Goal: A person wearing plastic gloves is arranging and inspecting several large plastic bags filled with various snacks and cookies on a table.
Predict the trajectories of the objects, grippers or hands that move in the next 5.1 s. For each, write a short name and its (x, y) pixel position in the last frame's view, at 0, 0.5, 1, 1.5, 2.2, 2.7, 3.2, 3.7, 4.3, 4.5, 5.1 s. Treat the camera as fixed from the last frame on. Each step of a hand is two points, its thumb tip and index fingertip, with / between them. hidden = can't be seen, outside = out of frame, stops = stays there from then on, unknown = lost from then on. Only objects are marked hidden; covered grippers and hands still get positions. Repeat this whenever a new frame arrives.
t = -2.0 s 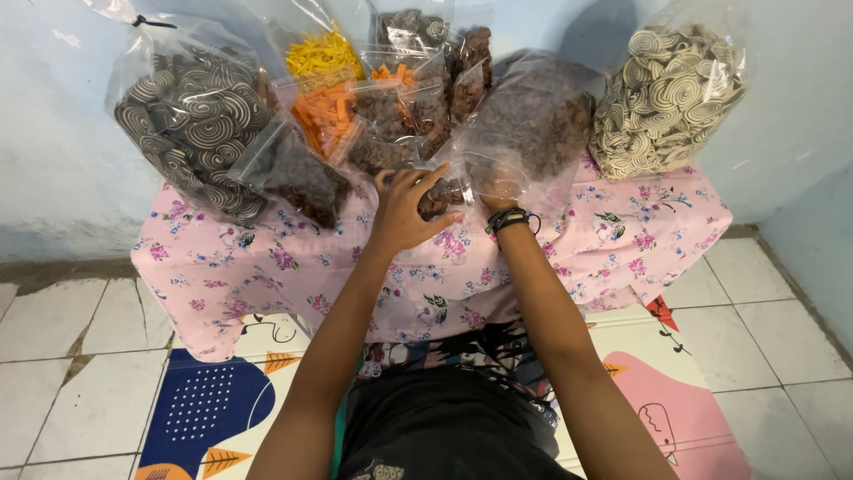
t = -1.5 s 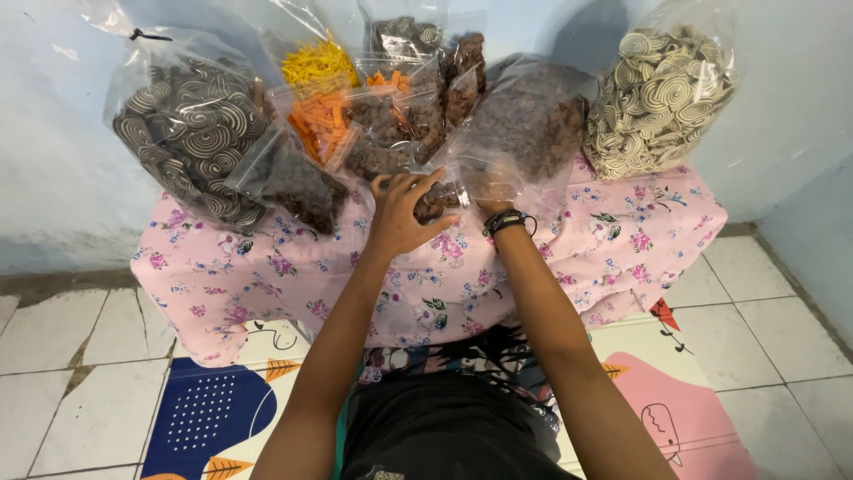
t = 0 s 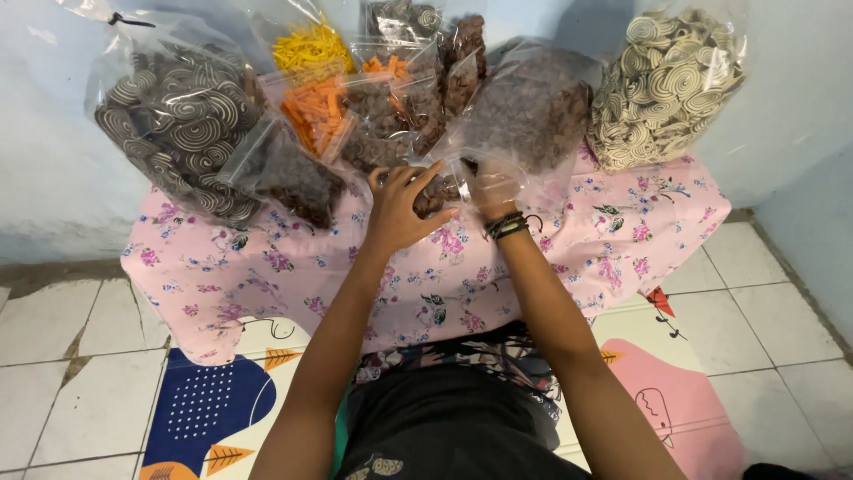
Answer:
right hand: (452, 157)/(464, 153) (448, 156)/(473, 158) (504, 149)/(515, 161) (452, 152)/(469, 152) (476, 143)/(495, 151) (482, 145)/(498, 152) (499, 147)/(511, 154) (502, 150)/(513, 155) (479, 148)/(489, 151) (489, 150)/(499, 152) (446, 156)/(455, 145)

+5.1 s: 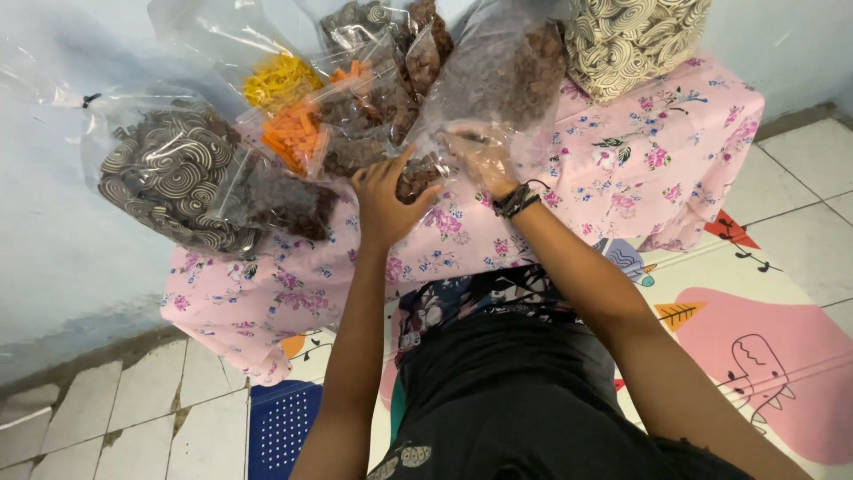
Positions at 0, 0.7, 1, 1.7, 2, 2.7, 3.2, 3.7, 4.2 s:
small zip bag of brown snacks: (420, 177) (414, 175) (421, 178) (400, 177) (398, 168) (424, 188) (436, 209) (443, 236) (443, 229)
left hand: (441, 191)/(412, 147) (439, 190)/(414, 143) (443, 196)/(419, 144) (432, 190)/(382, 137) (411, 187)/(389, 151) (408, 178)/(423, 170) (461, 222)/(440, 187) (472, 275)/(445, 184) (466, 263)/(440, 194)
right hand: (419, 141)/(426, 127) (430, 151)/(427, 146) (440, 160)/(428, 157) (402, 149)/(401, 125) (407, 128)/(399, 123) (433, 161)/(420, 158) (456, 170)/(439, 174) (470, 209)/(452, 204) (481, 206)/(463, 203)

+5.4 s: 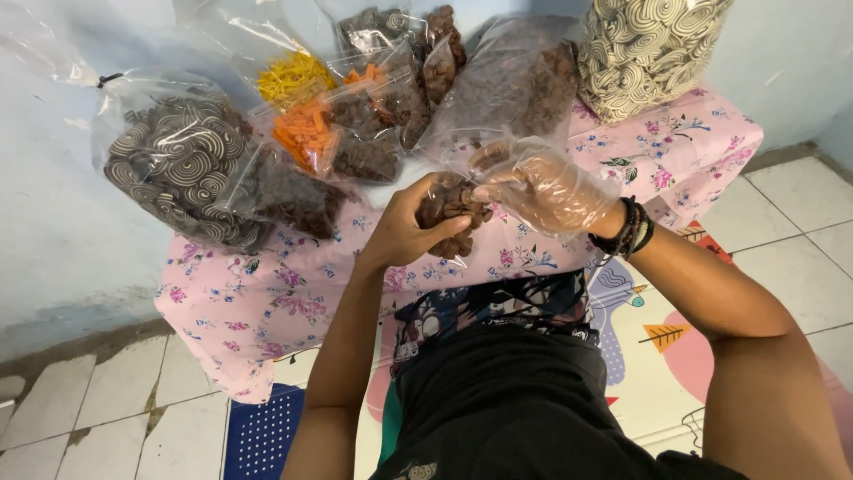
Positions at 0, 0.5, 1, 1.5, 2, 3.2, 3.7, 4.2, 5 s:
small zip bag of brown snacks: (450, 213) (457, 214) (468, 226) (469, 223) (461, 222) (466, 246) (462, 267) (462, 273) (469, 275)
left hand: (463, 230)/(460, 196) (464, 211)/(468, 191) (465, 219)/(471, 204) (469, 204)/(480, 201) (482, 221)/(479, 196) (468, 225)/(469, 222) (466, 242)/(461, 243) (463, 243)/(463, 242) (468, 247)/(479, 247)
right hand: (486, 191)/(483, 190) (482, 194)/(484, 189) (474, 207)/(462, 175) (475, 220)/(460, 192) (495, 212)/(487, 193) (502, 214)/(495, 220) (473, 244)/(472, 248) (471, 247)/(460, 245) (478, 261)/(476, 255)

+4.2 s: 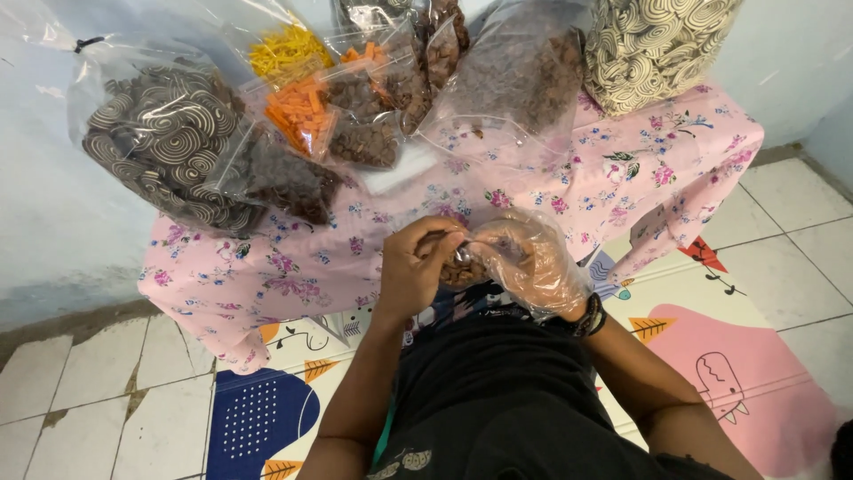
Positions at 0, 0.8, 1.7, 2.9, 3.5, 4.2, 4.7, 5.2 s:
small zip bag of brown snacks: (461, 264) (468, 266) (494, 266) (383, 94) (340, 49) stops
left hand: (464, 233)/(464, 232) (470, 237)/(480, 238) (502, 244)/(511, 246) (344, 26)/(354, 26) (428, 208)/(413, 174) (400, 185)/(397, 178) (393, 182)/(390, 171) (385, 182)/(387, 169)
right hand: (476, 239)/(465, 237) (479, 253)/(478, 247) (512, 258)/(520, 253) (545, 246)/(543, 241) (469, 234)/(470, 221) (406, 193)/(401, 186) (418, 191)/(418, 187) (404, 184)/(409, 181)

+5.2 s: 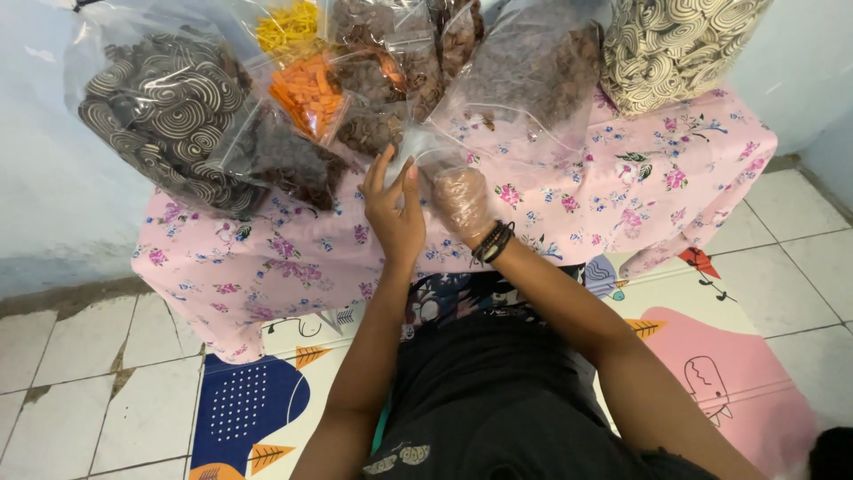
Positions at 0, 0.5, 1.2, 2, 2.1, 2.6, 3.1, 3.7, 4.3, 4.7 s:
empty clear zip bag: (426, 152) (438, 164) (474, 207) (469, 213) (473, 213) (505, 204) (536, 186) (498, 198) (486, 210) (491, 213)
left hand: (409, 171)/(411, 157) (457, 196)/(415, 154) (491, 260)/(495, 240) (488, 259)/(486, 230) (480, 259)/(484, 234) (515, 273)/(517, 237) (480, 218)/(455, 187) (486, 235)/(469, 197) (488, 258)/(476, 228) (496, 257)/(483, 225)
right hand: (424, 174)/(429, 171) (445, 168)/(452, 155) (510, 243)/(538, 192) (501, 252)/(499, 237) (486, 257)/(495, 240) (539, 231)/(546, 220) (559, 215)/(562, 207) (530, 238)/(519, 226) (510, 257)/(499, 245) (504, 261)/(494, 254)

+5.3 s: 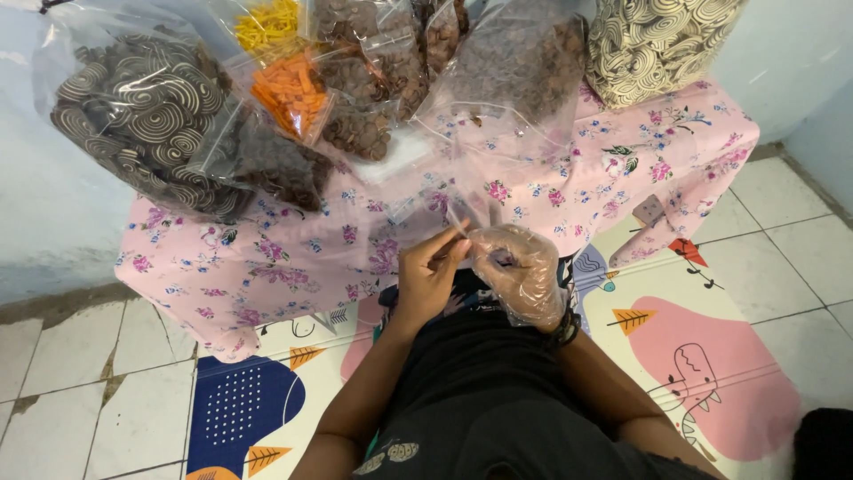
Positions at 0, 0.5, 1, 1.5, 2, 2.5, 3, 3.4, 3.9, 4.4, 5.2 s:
empty clear zip bag: (461, 208) (456, 211) (457, 209) (447, 218) (446, 216) (472, 227) (467, 230) (439, 206) (427, 179) (420, 190) (417, 189)
left hand: (465, 245)/(464, 221) (461, 241)/(466, 226) (458, 244)/(459, 236) (465, 254)/(463, 245) (476, 255)/(467, 246) (488, 272)/(499, 214) (490, 257)/(513, 197) (456, 228)/(462, 162) (469, 213)/(431, 141) (454, 224)/(428, 145) (449, 225)/(423, 149)
right hand: (473, 247)/(474, 239) (474, 246)/(474, 256) (481, 220)/(478, 230) (466, 227)/(471, 215) (461, 243)/(447, 231) (500, 243)/(498, 188) (490, 251)/(489, 221) (474, 211)/(473, 200) (483, 152)/(487, 143) (465, 126)/(476, 109) (478, 113)/(492, 108)

